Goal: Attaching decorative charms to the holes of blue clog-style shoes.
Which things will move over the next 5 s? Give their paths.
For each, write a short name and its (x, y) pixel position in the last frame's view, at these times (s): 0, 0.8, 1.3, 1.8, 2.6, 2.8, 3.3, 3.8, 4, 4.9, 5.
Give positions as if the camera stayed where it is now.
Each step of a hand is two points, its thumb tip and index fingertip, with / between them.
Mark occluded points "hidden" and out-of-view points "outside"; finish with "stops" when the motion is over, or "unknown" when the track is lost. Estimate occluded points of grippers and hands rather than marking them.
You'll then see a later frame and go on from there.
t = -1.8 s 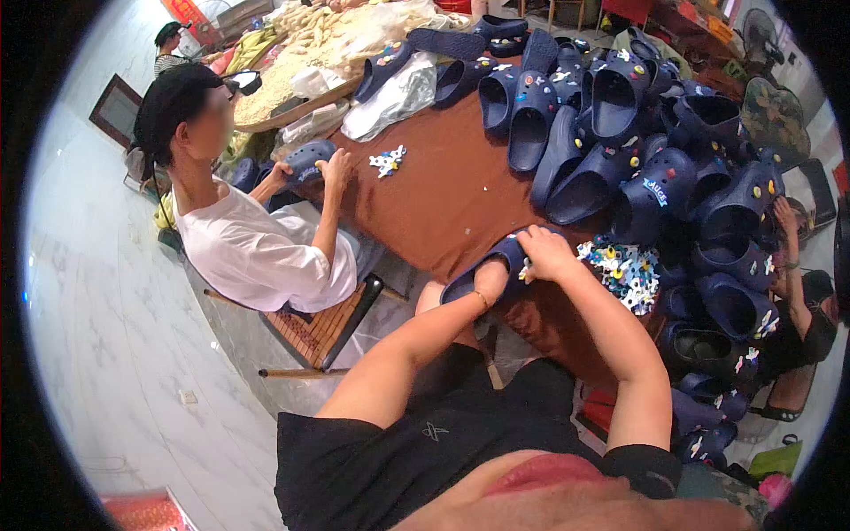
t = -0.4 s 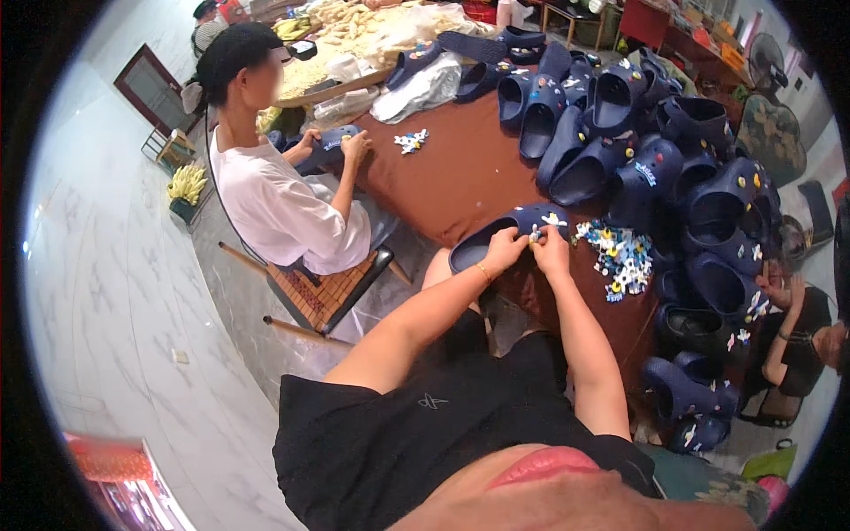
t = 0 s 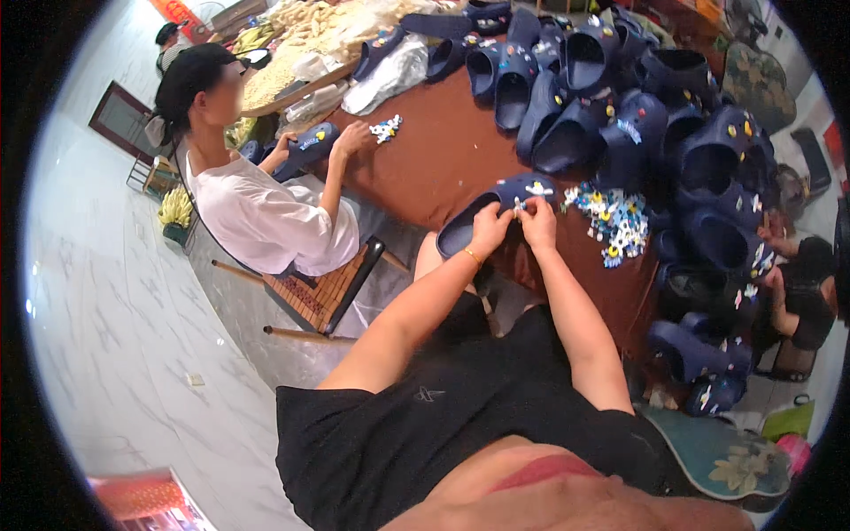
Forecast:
navy clog with white charms: (494, 212) (495, 194) (450, 81) (430, 92) stops
navy clog with small charms: (697, 353) (697, 353) (697, 353) (697, 353) (697, 353) (697, 353) (697, 353) (726, 325) (723, 327) (711, 331) (711, 331)
left hand: (513, 212)/(500, 218) (479, 185)/(479, 189) (439, 68)/(434, 73) (518, 227)/(516, 210) (509, 242)/(512, 227) (524, 253)/(530, 235) (537, 368)/(531, 363) stops
right hand: (518, 212)/(528, 205) (528, 230)/(530, 225) (525, 235)/(526, 231) (550, 218)/(548, 216) (623, 230)/(617, 233) (591, 315)/(590, 315) (626, 361)/(636, 354) (703, 321)/(727, 315) (699, 329)/(719, 325) (727, 344)/(753, 357) (727, 344)/(753, 357)

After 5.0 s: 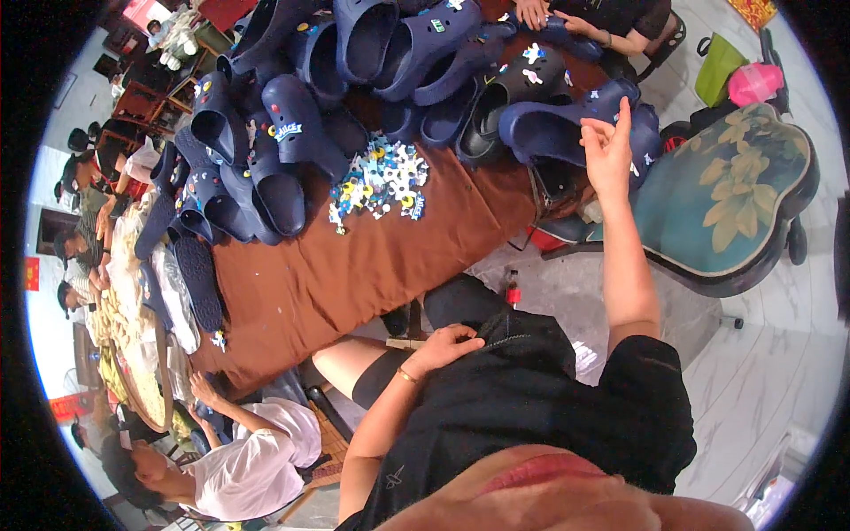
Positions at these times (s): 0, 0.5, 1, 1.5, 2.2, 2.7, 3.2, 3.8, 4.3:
left hand: (482, 345)/(475, 340) (483, 344)/(475, 340) (495, 343)/(487, 347) (499, 372)/(497, 370) (485, 345)/(477, 348) (482, 345)/(475, 344) stops
right hand: (588, 129)/(625, 104) (542, 222)/(541, 220) (565, 318)/(553, 340) (588, 338)/(565, 333) (557, 323)/(546, 334) (548, 316)/(540, 325) stops

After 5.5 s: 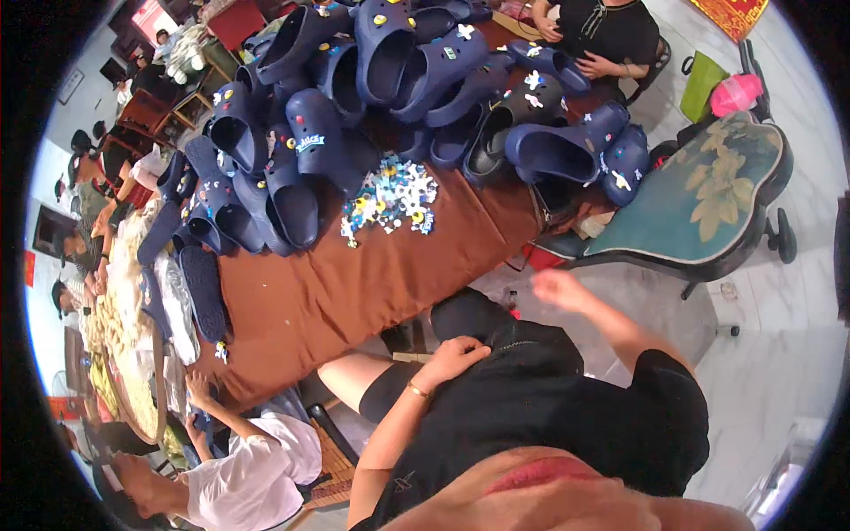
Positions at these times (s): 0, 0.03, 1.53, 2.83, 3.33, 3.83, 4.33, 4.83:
right hand: (540, 295)/(535, 280) (540, 280)/(536, 260) (501, 264)/(509, 262) (488, 252)/(509, 263) stops

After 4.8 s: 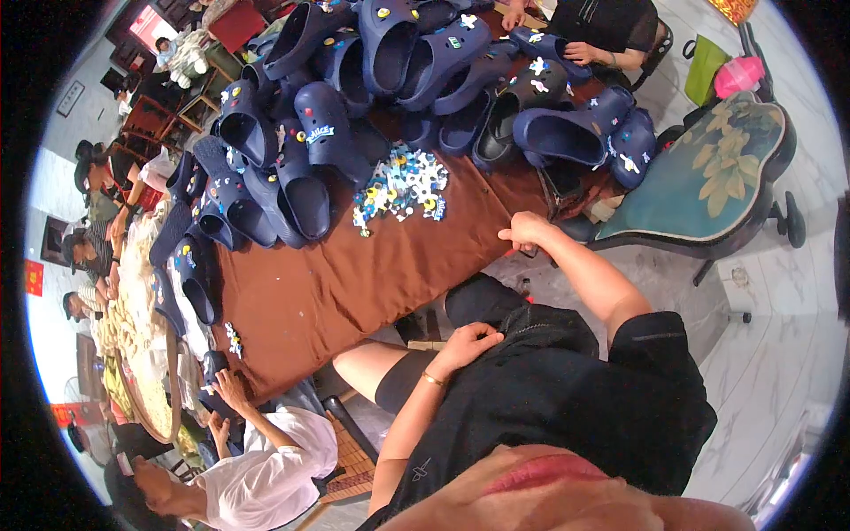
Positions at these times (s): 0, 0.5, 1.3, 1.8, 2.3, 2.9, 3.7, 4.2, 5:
left hand: (501, 339)/(495, 338) (504, 326)/(499, 311) (640, 383)/(649, 372) (668, 402)/(662, 385) (646, 410)/(654, 387) (633, 429)/(653, 403) (643, 421)/(652, 402) (663, 365)/(657, 353) (457, 345)/(483, 307)

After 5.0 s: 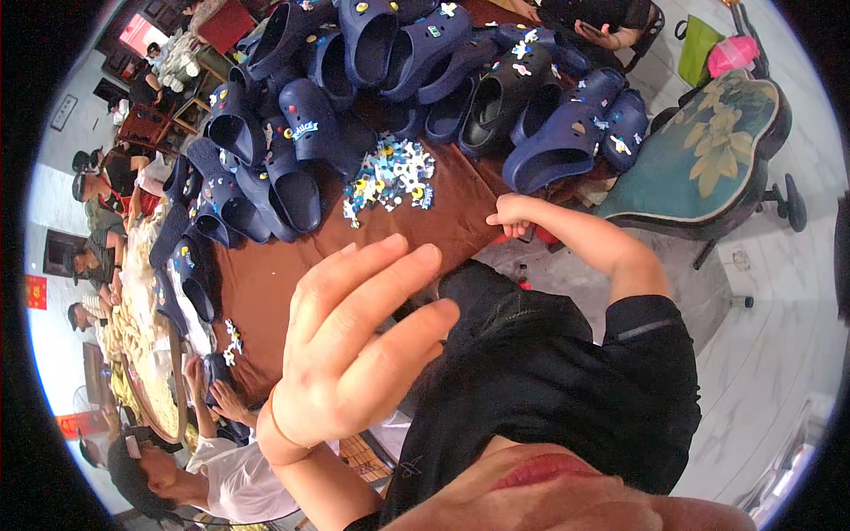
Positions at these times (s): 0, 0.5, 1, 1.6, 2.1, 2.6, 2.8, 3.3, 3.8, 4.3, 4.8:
left hand: (420, 343)/(435, 307) (478, 348)/(478, 326) (451, 356)/(450, 337) (456, 344)/(451, 330) (477, 346)/(478, 340) (487, 333)/(488, 327) (456, 321)/(456, 312) (444, 333)/(443, 322) (446, 337)/(445, 325) (450, 340)/(448, 330) (458, 340)/(457, 330)
right hand: (487, 222)/(511, 235) (489, 310)/(465, 301) (485, 330)/(470, 323) (499, 314)/(495, 310) (522, 321)/(522, 315) (540, 323)/(537, 318) (511, 286)/(510, 286) (494, 276)/(495, 273) (494, 276)/(495, 272) (497, 282)/(498, 277) (510, 291)/(511, 287)

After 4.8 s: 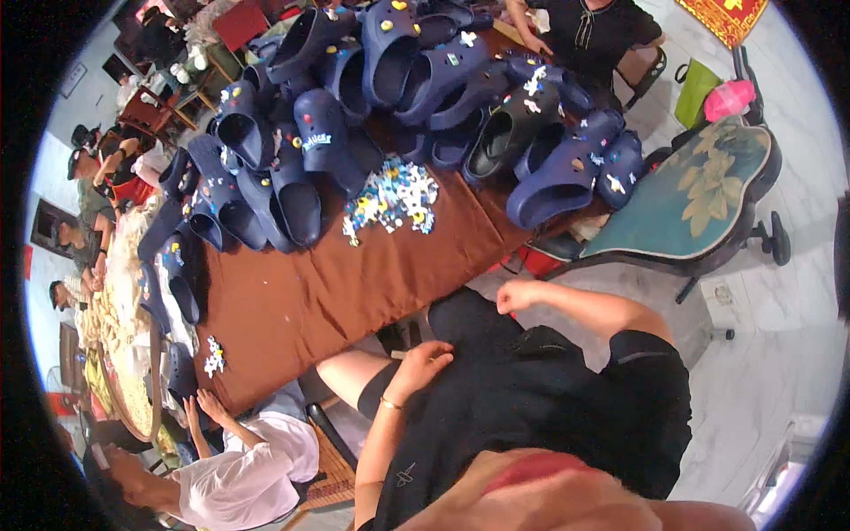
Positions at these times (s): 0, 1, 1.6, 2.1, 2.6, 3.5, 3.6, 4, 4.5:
left hand: (450, 359)/(449, 350) (370, 342)/(353, 318) (468, 351)/(466, 331) (472, 350)/(471, 330) (466, 346)/(463, 327) (467, 348)/(463, 328) (464, 348)/(459, 329) (456, 352)/(449, 326) (326, 310)/(278, 310)
right hand: (501, 315)/(502, 311) (506, 189)/(503, 171) (593, 337)/(595, 337) (578, 341)/(582, 343) (498, 200)/(494, 199) (452, 271)/(461, 264) (452, 269)/(461, 262) (453, 277)/(462, 268) (445, 283)/(452, 272)

